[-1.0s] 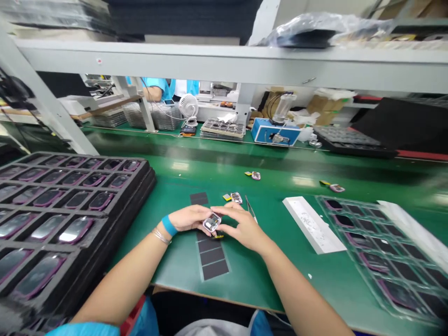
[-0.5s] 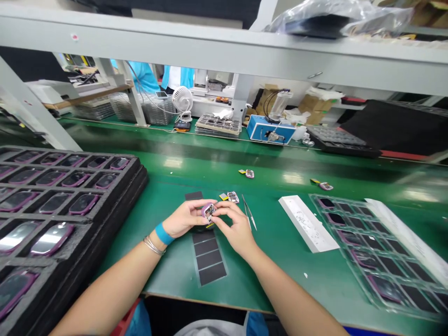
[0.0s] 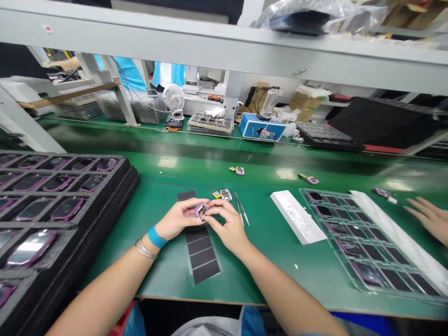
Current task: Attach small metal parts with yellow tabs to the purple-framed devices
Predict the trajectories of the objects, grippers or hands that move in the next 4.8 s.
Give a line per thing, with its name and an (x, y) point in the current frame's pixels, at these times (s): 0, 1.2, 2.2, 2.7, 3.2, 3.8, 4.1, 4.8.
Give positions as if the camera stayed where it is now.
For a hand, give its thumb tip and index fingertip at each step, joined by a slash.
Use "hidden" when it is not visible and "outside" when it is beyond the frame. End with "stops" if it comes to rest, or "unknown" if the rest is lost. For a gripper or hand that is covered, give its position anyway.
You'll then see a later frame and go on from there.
purple-framed device with yellow tab: (202, 211) (194, 200) (203, 208) (196, 201) (201, 222) (195, 213) stops
left hand: (203, 221)/(207, 201) (195, 205)/(196, 187) (205, 217)/(203, 200) (196, 204)/(194, 193) (207, 219)/(208, 212) (197, 207)/(197, 203) stops
right hand: (206, 216)/(205, 215) (285, 189)/(283, 198) (212, 208)/(210, 211) (207, 214)/(208, 210) (206, 212)/(198, 203) (204, 224)/(201, 220) (203, 223)/(201, 220) (201, 219)/(202, 220)

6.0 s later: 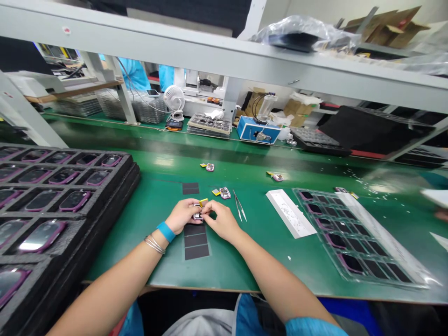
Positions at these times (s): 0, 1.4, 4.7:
purple-framed device with yellow tab: (198, 214) (201, 206) (177, 190)
left hand: (206, 209)/(204, 206) (206, 206)/(206, 198) (186, 198)/(180, 181)
right hand: (204, 215)/(203, 215) (203, 210)/(203, 203) (229, 183)/(227, 177)

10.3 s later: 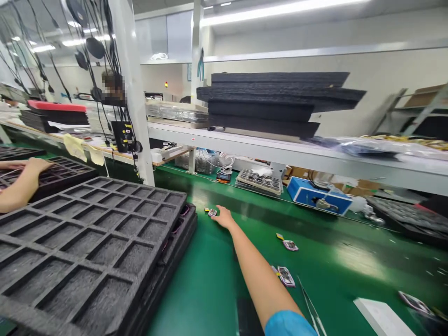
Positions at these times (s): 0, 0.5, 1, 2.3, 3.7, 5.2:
purple-framed device with yellow tab: (213, 213) (222, 217) (273, 299) (262, 285) (264, 287) (249, 291)
right hand: (212, 218)/(215, 207) (221, 221)/(218, 209) (274, 302)/(271, 287) (268, 296)/(267, 299) (272, 295)/(270, 290) (256, 306)/(252, 303)

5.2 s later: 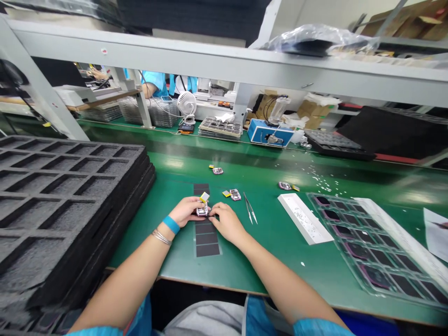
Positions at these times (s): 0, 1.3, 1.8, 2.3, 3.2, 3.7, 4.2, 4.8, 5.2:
purple-framed device with yellow tab: (203, 210) (206, 214) (210, 215) (210, 215) (189, 202) (96, 180) (96, 186) stops
purple-framed device with yellow tab: (217, 171) (217, 171) (217, 171) (217, 171) (217, 171) (217, 171) (217, 171) (217, 151) (230, 198)
left hand: (207, 205)/(207, 203) (216, 209)/(214, 207) (215, 209)/(216, 206) (214, 212)/(218, 205) (191, 203)/(193, 188) (105, 184)/(98, 173) unknown
right hand: (211, 218)/(208, 217) (210, 213)/(215, 210) (212, 208)/(217, 199) (214, 208)/(212, 209) (218, 204)/(220, 191) (220, 202)/(221, 195) (224, 200)/(221, 196) (227, 196)/(223, 193) (223, 198)/(220, 194)

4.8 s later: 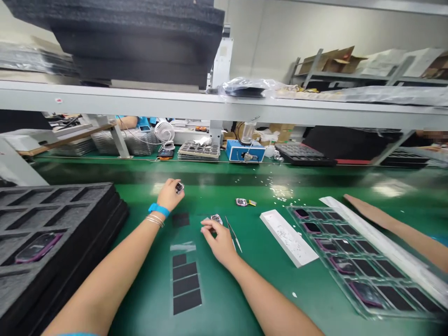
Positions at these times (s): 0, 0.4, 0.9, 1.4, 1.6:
purple-framed device with yellow tab: (179, 188) (182, 249) (179, 249) (183, 245) (183, 244)
left hand: (181, 192)/(182, 184) (198, 240)/(201, 221) (193, 247)/(198, 232) (190, 253)/(190, 231) (191, 251)/(190, 229)
right hand: (204, 228)/(201, 224) (196, 234)/(195, 227) (197, 240)/(196, 230) (194, 245)/(194, 245) (193, 245)/(194, 246)

